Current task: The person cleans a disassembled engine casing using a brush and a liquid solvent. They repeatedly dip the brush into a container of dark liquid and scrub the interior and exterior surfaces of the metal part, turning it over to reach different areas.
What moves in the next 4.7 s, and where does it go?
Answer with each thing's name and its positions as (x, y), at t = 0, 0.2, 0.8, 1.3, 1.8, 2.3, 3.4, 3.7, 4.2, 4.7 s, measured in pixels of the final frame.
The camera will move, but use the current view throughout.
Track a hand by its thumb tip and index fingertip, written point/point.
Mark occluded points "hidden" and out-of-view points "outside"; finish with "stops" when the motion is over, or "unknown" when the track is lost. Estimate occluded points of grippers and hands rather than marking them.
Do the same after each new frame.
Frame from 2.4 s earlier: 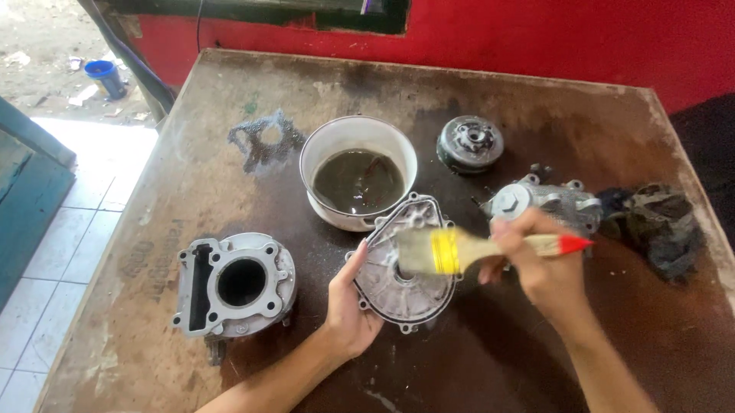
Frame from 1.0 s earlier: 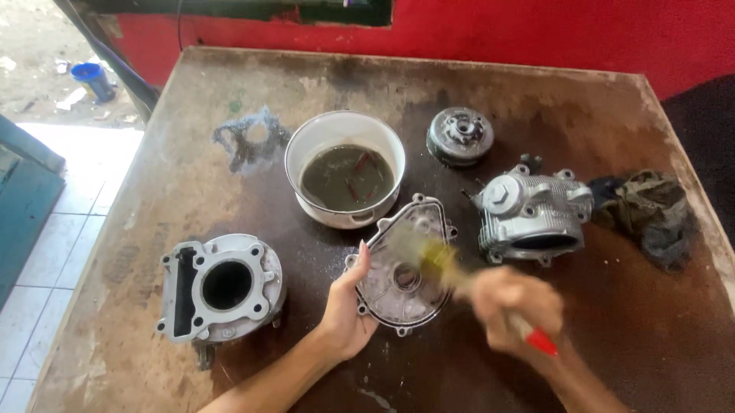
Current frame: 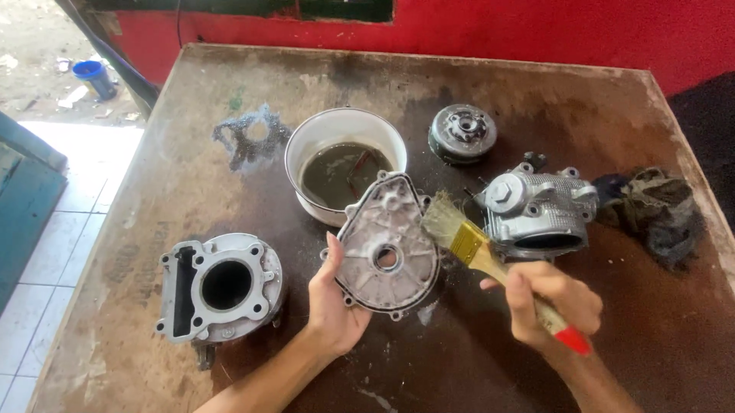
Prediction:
teardrop-shaped metal engine cover: (385, 245) (383, 248) (384, 244) (385, 248) (403, 261) (410, 271) (411, 271) (411, 271) (418, 270) (408, 270)
paintbrush with yellow band and red tip: (498, 273) (474, 329) (474, 328) (480, 290) (480, 293) (463, 301) (498, 264) (498, 261) (449, 317) (477, 269)
left hand: (326, 237)/(371, 234) (324, 238)/(369, 230) (323, 234)/(368, 227) (328, 235)/(375, 231) (371, 254)/(393, 244) (367, 253)/(399, 252) (374, 258)/(402, 247) (385, 278)/(404, 257) (388, 297)/(398, 261) (372, 294)/(387, 269)
right hand: (507, 281)/(511, 291) (475, 339)/(481, 341) (480, 329)/(485, 335) (496, 276)/(506, 281) (485, 309)/(488, 317) (478, 285)/(490, 292) (502, 276)/(514, 287) (497, 281)/(509, 285) (453, 330)/(460, 323) (490, 270)/(494, 270)

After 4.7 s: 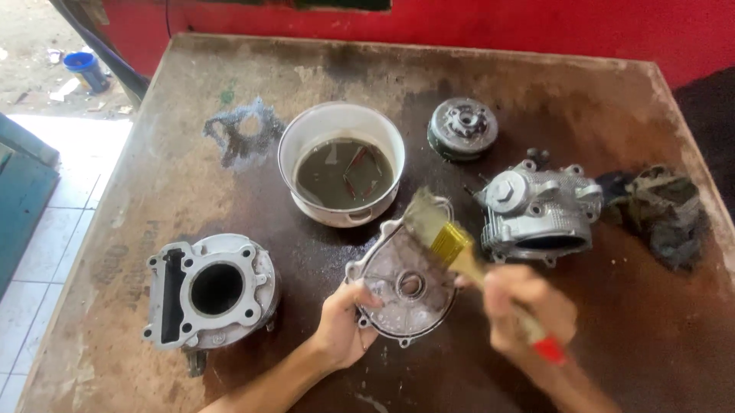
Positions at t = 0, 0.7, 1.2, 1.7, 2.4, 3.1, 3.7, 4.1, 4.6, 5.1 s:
teardrop-shaped metal engine cover: (408, 273) (408, 271) (403, 263) (404, 261) (399, 256) (397, 252) (398, 253) (397, 256) stops
paintbrush with yellow band and red tip: (480, 275) (437, 339) (454, 291) (450, 313) (473, 293) (485, 278) (489, 280) (495, 279) (469, 325) (495, 291)
left hand: (370, 299)/(386, 272) (337, 243)/(405, 253) (334, 238)/(403, 247) (335, 239)/(401, 246) (330, 234)/(397, 239) (326, 234)/(391, 236) (327, 235)/(391, 237) (326, 236)/(392, 237) (322, 237)/(389, 237) (329, 239)/(386, 236)
right hand: (493, 276)/(497, 277) (469, 325)/(472, 334) (460, 292)/(465, 287) (452, 336)/(456, 338) (476, 306)/(480, 317) (491, 275)/(498, 281) (495, 311)/(504, 317) (502, 275)/(508, 283) (468, 330)/(471, 330) (514, 273)/(516, 289)

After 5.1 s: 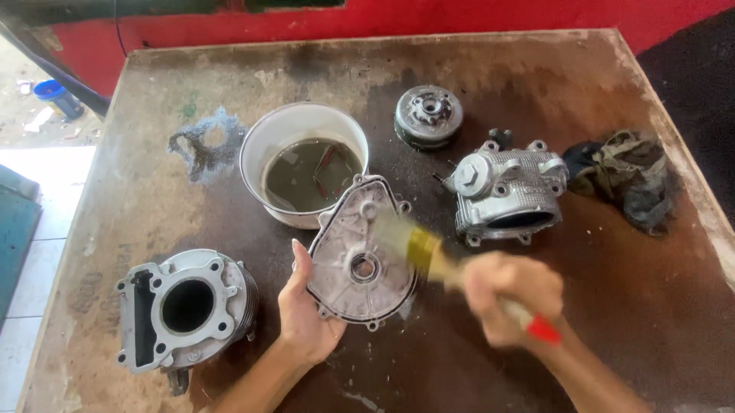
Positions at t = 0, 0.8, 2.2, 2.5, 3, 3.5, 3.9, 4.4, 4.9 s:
teardrop-shaped metal engine cover: (362, 255) (348, 243) (376, 260) (387, 266) (384, 267) (377, 264) (370, 254) (369, 259) (365, 260)
paintbrush with yellow band and red tip: (461, 278) (470, 282) (423, 336) (433, 316) (479, 241) (448, 308) (470, 284) (448, 321) (469, 271)
left hand: (294, 243)/(354, 234) (277, 240)/(336, 228) (305, 248)/(373, 244) (326, 259)/(374, 259) (328, 259)/(371, 251) (320, 256)/(369, 252) (305, 244)/(364, 241) (301, 250)/(360, 242) (299, 248)/(358, 241)
right hand: (477, 257)/(481, 273) (476, 300)/(482, 308) (434, 327)/(441, 330) (460, 308)/(468, 314) (489, 244)/(497, 253) (455, 306)/(465, 309) (471, 298)/(477, 304) (463, 313)/(470, 323) (469, 266)/(480, 259)

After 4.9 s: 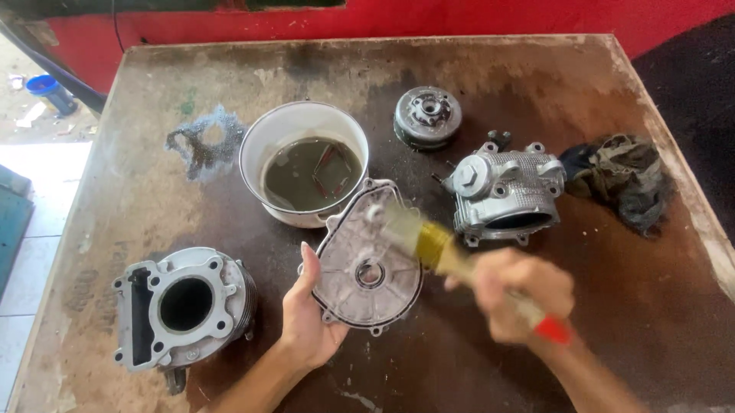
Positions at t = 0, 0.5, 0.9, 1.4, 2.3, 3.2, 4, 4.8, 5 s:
teardrop-shaped metal engine cover: (367, 259) (372, 261) (370, 257) (373, 263) (384, 269) (381, 267) (378, 263) (385, 269) (385, 269)
paintbrush with yellow band and red tip: (471, 272) (465, 296) (483, 253) (463, 306) (441, 314) (437, 308) (444, 297) (457, 275) (428, 323)
left hand: (303, 247)/(361, 241) (309, 245)/(367, 242) (304, 244)/(362, 239) (313, 245)/(372, 244) (330, 256)/(379, 255) (327, 255)/(377, 254) (321, 249)/(371, 250) (316, 251)/(380, 254) (316, 251)/(383, 255)
right hand: (471, 266)/(482, 260) (466, 308)/(474, 315) (473, 263)/(474, 257) (464, 317)/(466, 317) (456, 301)/(463, 302) (444, 317)/(448, 312) (460, 282)/(467, 289) (454, 290)/(466, 299) (436, 325)/(437, 323)

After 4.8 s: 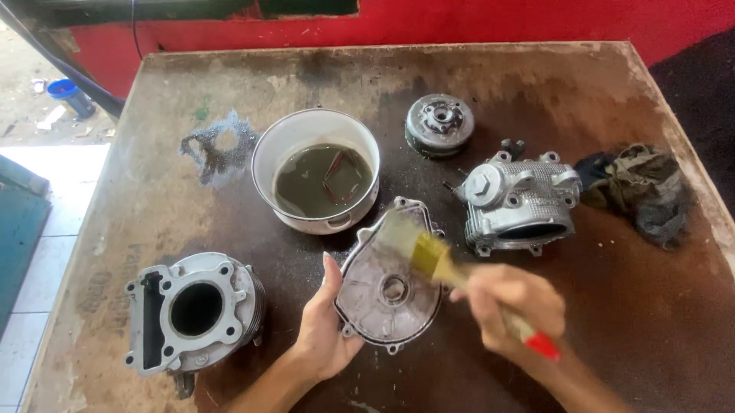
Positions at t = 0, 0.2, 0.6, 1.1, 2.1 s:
teardrop-shaped metal engine cover: (392, 275) (392, 275) (389, 273) (388, 269) (374, 261)
paintbrush with yellow band and red tip: (465, 283) (434, 332) (448, 288) (421, 339) (462, 292)
left hand: (323, 256)/(386, 260) (322, 256)/(390, 261) (319, 254)/(384, 260) (314, 252)/(384, 257) (301, 248)/(368, 241)
right hand: (462, 299)/(473, 308) (443, 335)/(444, 332) (449, 318)/(449, 316) (431, 345)/(432, 341) (465, 316)/(467, 323)

